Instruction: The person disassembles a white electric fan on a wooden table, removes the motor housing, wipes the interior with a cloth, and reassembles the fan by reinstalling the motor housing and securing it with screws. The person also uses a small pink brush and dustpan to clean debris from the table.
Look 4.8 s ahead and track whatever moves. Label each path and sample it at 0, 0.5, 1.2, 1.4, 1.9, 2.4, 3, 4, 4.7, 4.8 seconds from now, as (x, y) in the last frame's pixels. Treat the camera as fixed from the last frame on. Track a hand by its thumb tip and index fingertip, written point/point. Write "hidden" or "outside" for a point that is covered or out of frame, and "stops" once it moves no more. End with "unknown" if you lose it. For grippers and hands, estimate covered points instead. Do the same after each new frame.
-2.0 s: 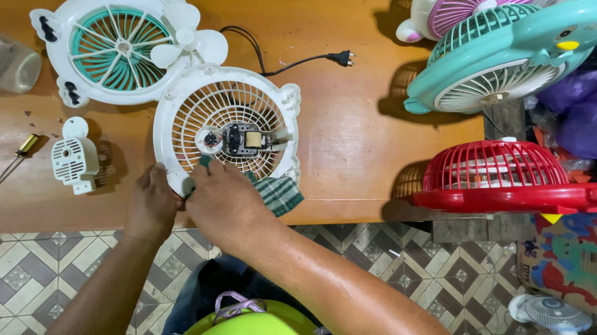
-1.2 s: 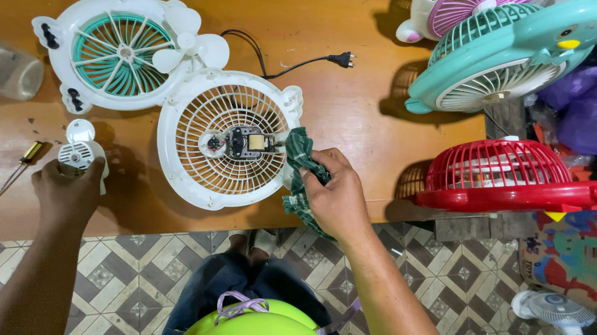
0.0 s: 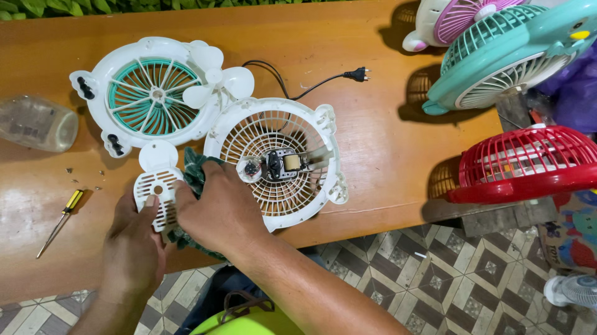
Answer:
green plaid cloth: (193, 195) (264, 195) (290, 148) (266, 179) (283, 188) (266, 188) (241, 183) (270, 161) (268, 171) (260, 141)
white slotted motor cover: (159, 189) (237, 174) (259, 164) (258, 155) (254, 167) (273, 164) (295, 161) (293, 132) (303, 168) (292, 184)
left hand: (154, 211)/(150, 188) (211, 151)/(236, 142) (232, 139)/(255, 136) (230, 140)/(255, 137) (214, 140)/(262, 147) (253, 159)/(263, 158) (224, 192)/(215, 167) (265, 207)/(296, 158) (236, 194)/(270, 137) (227, 174)/(266, 117)
right hand: (176, 190)/(206, 172) (243, 177)/(271, 155) (290, 189)/(279, 159) (275, 204)/(262, 182) (297, 161)/(286, 142) (283, 156)/(268, 151) (298, 149)/(275, 151) (298, 137)/(277, 136) (309, 135)/(284, 135) (297, 147)/(274, 148)

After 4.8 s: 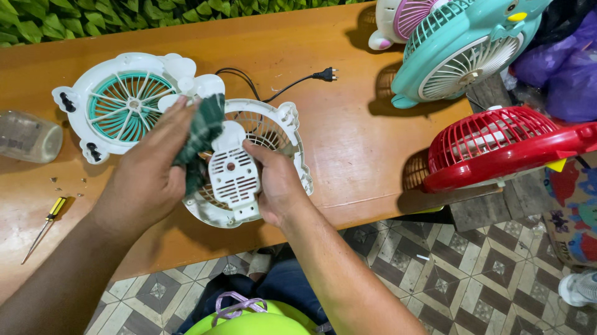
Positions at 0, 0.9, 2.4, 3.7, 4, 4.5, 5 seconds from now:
green plaid cloth: (201, 135) (213, 160) (206, 212) (258, 220) (234, 151) (235, 156) (368, 98)
white slotted motor cover: (233, 173) (234, 186) (211, 145) (186, 145) (204, 157) (213, 178) (185, 179)
left hand: (172, 167)/(202, 112) (176, 182)/(220, 145) (198, 154)/(215, 157) (166, 143)/(194, 151) (185, 153)/(206, 166) (200, 168)/(218, 175) (168, 173)/(189, 188)
right hand: (248, 142)/(228, 145) (240, 151)/(214, 158) (230, 124)/(208, 131) (266, 195)/(255, 199) (231, 148)/(234, 151) (235, 126)/(234, 123) (361, 101)/(370, 87)

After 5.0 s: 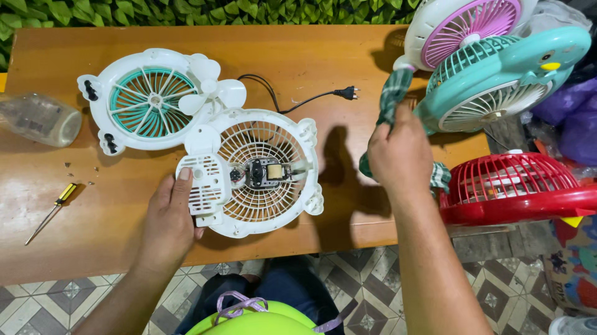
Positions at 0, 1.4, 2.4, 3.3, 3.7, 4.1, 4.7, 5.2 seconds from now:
green plaid cloth: (394, 121) (370, 169) stops
white slotted motor cover: (202, 179) (276, 164) (249, 171) (253, 173) (249, 171) (252, 170) (253, 172) (257, 159)
left hand: (187, 172)/(204, 188) (188, 181)/(186, 166) (227, 188)/(232, 152) (227, 185)/(234, 151) (229, 190)/(234, 155) (200, 178)/(217, 152) (214, 184)/(226, 153) (212, 150)/(221, 165)
right hand: (386, 123)/(396, 109) (295, 195)/(296, 139) (269, 193)/(268, 137) (273, 196)/(276, 150) (263, 192)/(265, 152) (268, 191)/(272, 149) (268, 194)/(273, 155) (273, 185)/(282, 136)

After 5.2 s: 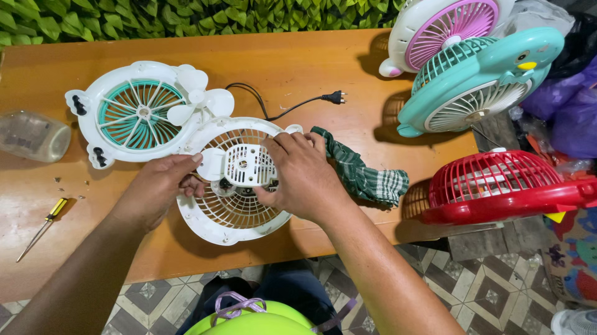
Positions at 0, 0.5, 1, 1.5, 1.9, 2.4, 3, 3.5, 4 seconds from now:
white slotted motor cover: (244, 166) (246, 168) (247, 170) (244, 171) (236, 152) (219, 159) (225, 155) (221, 161) (223, 159)
left hand: (200, 158)/(210, 173) (200, 166)/(206, 170) (198, 168)/(205, 168) (196, 168)/(201, 159) (179, 144)/(202, 141) (189, 142)/(205, 140) (206, 145)/(240, 137) (200, 145)/(224, 139) (216, 165)/(230, 162)
right hand: (261, 191)/(268, 143) (260, 193)/(266, 145) (263, 198)/(268, 146) (263, 198)/(268, 149) (261, 179)/(262, 133) (245, 188)/(226, 154) (225, 206)/(206, 182) (224, 199)/(219, 165) (220, 181)/(230, 161)

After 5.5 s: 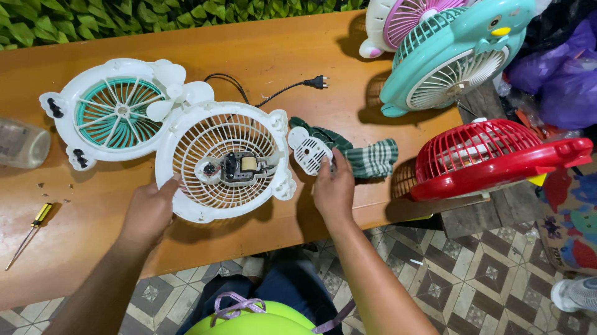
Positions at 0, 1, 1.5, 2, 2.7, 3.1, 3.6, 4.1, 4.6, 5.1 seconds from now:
white slotted motor cover: (311, 153) (311, 154) (312, 152) (338, 119) (305, 132) (214, 174) (219, 177) (217, 176) (215, 176) (222, 173)
white fan rear grille with motor: (224, 163) (193, 141) (182, 137) (191, 155) (212, 173) stops
left hand: (176, 178)/(187, 193) (142, 161)/(150, 167) (131, 161)/(141, 168) (145, 178)/(153, 194) (173, 203)/(180, 216) (137, 210)/(144, 238) (155, 228)/(152, 250) (147, 222)/(154, 235) (171, 192)/(169, 182) (219, 195)/(204, 162)
right hand: (326, 158)/(335, 149) (281, 197)/(282, 192) (328, 164)/(342, 152) (333, 137)/(347, 129) (312, 146)/(310, 137) (237, 194)/(233, 161) (242, 193)/(235, 163) (240, 193)/(233, 161) (240, 195)/(229, 158) (244, 189)/(233, 154)

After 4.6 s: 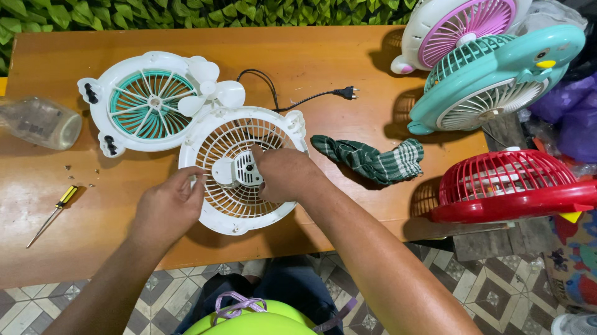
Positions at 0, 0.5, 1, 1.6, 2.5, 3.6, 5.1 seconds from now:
white slotted motor cover: (243, 169) (250, 167) (252, 166) (253, 166) (255, 164) (257, 163) (255, 145)
left hand: (203, 182)/(200, 172) (247, 190)/(235, 154) (247, 185)/(235, 162) (248, 184)/(238, 155) (247, 184)/(238, 156) (233, 181)/(229, 170) (228, 170)/(229, 132)
right hand: (268, 191)/(261, 154) (273, 187)/(265, 150) (284, 177)/(277, 155) (285, 172)/(280, 160) (289, 168)/(286, 167) (293, 162)/(289, 160) (299, 163)/(298, 154)

